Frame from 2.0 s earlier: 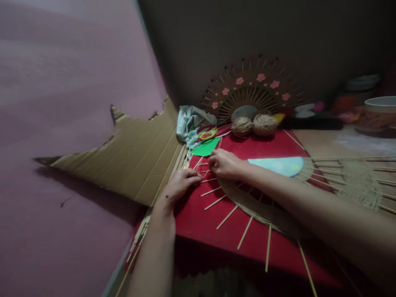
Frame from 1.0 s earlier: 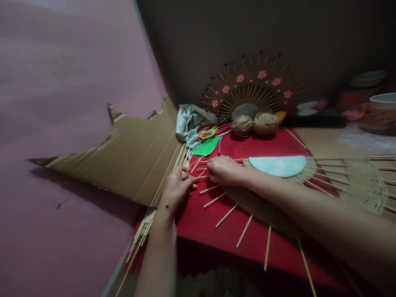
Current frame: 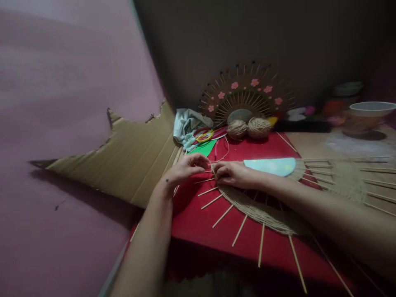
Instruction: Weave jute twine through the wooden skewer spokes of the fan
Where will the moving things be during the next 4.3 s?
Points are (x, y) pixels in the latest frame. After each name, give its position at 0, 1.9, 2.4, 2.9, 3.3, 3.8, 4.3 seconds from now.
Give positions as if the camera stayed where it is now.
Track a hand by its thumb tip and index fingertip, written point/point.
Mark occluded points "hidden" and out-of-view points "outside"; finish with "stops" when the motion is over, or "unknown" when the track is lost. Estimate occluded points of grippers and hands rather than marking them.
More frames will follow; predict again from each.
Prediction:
jute twine strand: (212, 168) hidden (258, 134) (277, 127) (227, 180) (222, 187) (220, 198)
ball of jute twine: (237, 129) (237, 129) (236, 135) (236, 141) stops
left hand: (207, 170)/(209, 165) (220, 185)/(221, 186) (220, 184)/(219, 186) (220, 184)/(220, 186) (221, 184)/(222, 185) (213, 180)/(217, 177) (219, 191)/(220, 193)

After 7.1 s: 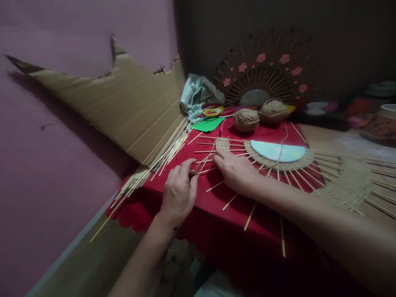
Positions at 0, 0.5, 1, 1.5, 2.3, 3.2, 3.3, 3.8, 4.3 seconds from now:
jute twine strand: (205, 163) (211, 161) (235, 166) (243, 180) (238, 192) (240, 204) (238, 205) (224, 219) (229, 224)
left hand: (194, 175)/(196, 161) (210, 176)/(211, 167) (228, 174)/(234, 178) (212, 167)/(217, 164) (216, 173)/(224, 167) (222, 195)/(231, 197) (219, 197)/(232, 196) (214, 200)/(228, 202) (215, 203)/(228, 205)
right hand: (221, 163)/(215, 167) (219, 164)/(216, 167) (249, 166)/(225, 154) (249, 182)/(246, 186) (252, 199)/(258, 207) (255, 211)/(249, 218) (254, 213)/(249, 219) (238, 235)/(231, 230) (238, 240)/(249, 244)

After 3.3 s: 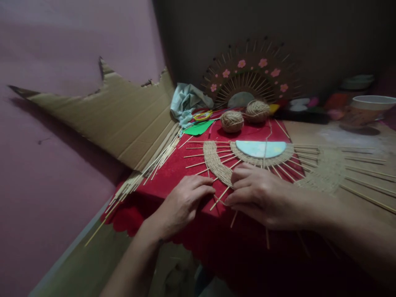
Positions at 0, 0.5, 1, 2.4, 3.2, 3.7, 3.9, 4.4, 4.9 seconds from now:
jute twine strand: (220, 200) (211, 215) (214, 219) (222, 213) (252, 190) (262, 192) (271, 200) (274, 200) (274, 204)
left hand: (205, 195)/(217, 193) (201, 198)/(214, 199) (201, 201)/(214, 202) (214, 209)/(214, 207) (215, 202)/(213, 203) (236, 210)/(230, 179) (237, 211)/(228, 179) (237, 210)/(228, 178) (233, 203)/(231, 174)
right hand: (233, 206)/(231, 213) (223, 229)/(218, 226) (222, 233)/(232, 237) (233, 216)/(238, 225) (262, 195)/(272, 201) (272, 208)/(275, 214) (285, 216)/(288, 221) (298, 211)/(298, 218) (296, 212)/(297, 218)

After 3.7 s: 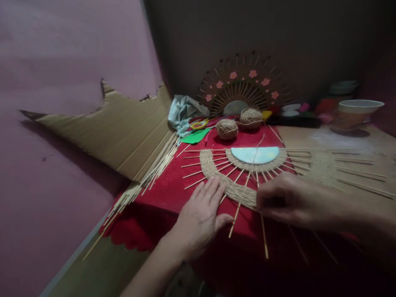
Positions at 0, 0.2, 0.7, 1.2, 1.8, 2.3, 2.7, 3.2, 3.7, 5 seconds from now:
jute twine strand: (256, 198) (264, 206) (269, 206) (269, 210) (260, 208) (255, 206) (245, 197) (247, 195) (239, 207) (237, 225)
left hand: (233, 218)/(226, 186) (233, 219)/(225, 186) (234, 218)/(225, 186) (228, 211)/(226, 181) (245, 230)/(237, 190) (236, 207)/(236, 183) (222, 190)/(225, 174) (221, 195)/(231, 181) (216, 198)/(229, 187) (235, 208)/(228, 210)
right hand: (266, 215)/(270, 220) (277, 222)/(281, 228) (292, 217)/(293, 224) (290, 217)/(291, 224) (283, 211)/(282, 217) (273, 203)/(273, 209) (260, 197)/(258, 202) (257, 199)/(262, 207) (251, 215)/(256, 224) (254, 238)/(246, 235)

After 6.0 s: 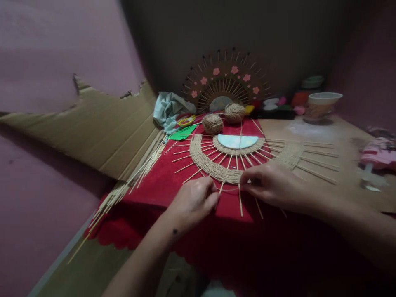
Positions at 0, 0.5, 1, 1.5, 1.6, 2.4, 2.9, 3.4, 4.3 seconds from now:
jute twine strand: (235, 190) (247, 181) (245, 179) (248, 180) (251, 184) (262, 213) (268, 216) (273, 206) (267, 176)
left hand: (213, 191)/(211, 196) (202, 183)/(205, 175) (205, 182)/(210, 172) (241, 212)/(236, 177) (241, 215)/(238, 178) (238, 212)/(242, 185) (259, 202)/(257, 201) (267, 203)/(259, 202) (255, 184)/(256, 178)
right hand: (247, 186)/(244, 192) (255, 182)/(257, 186) (255, 183)/(257, 187) (258, 184)/(257, 189) (261, 184)/(259, 190) (278, 219)/(277, 231) (279, 217)/(276, 227) (281, 209)/(275, 217) (272, 171)/(272, 176)

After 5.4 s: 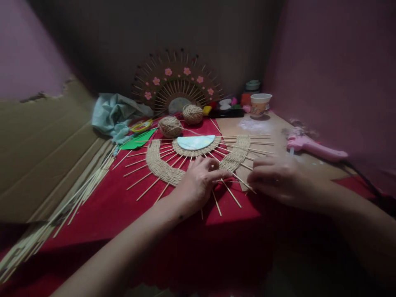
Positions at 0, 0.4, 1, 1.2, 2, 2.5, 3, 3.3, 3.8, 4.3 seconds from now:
jute twine strand: (244, 182) (249, 191) (254, 192) (255, 191) (240, 158) (244, 139) stops
left hand: (220, 177)/(232, 177) (222, 179)/(228, 186) (221, 180)/(228, 187) (222, 180)/(229, 186) (220, 178)/(225, 171) (217, 169)/(213, 153) (227, 180)/(214, 159) (227, 183)/(215, 160) (232, 194)/(217, 165) (232, 194)/(216, 165)
right hand: (252, 181)/(252, 189) (261, 185)/(262, 195) (268, 191)/(266, 200) (268, 186)/(266, 196) (244, 155)/(241, 158) (213, 176)/(209, 152) (216, 179)/(208, 158) (215, 183)/(206, 157) (219, 191)/(211, 164) (219, 191)/(209, 164)

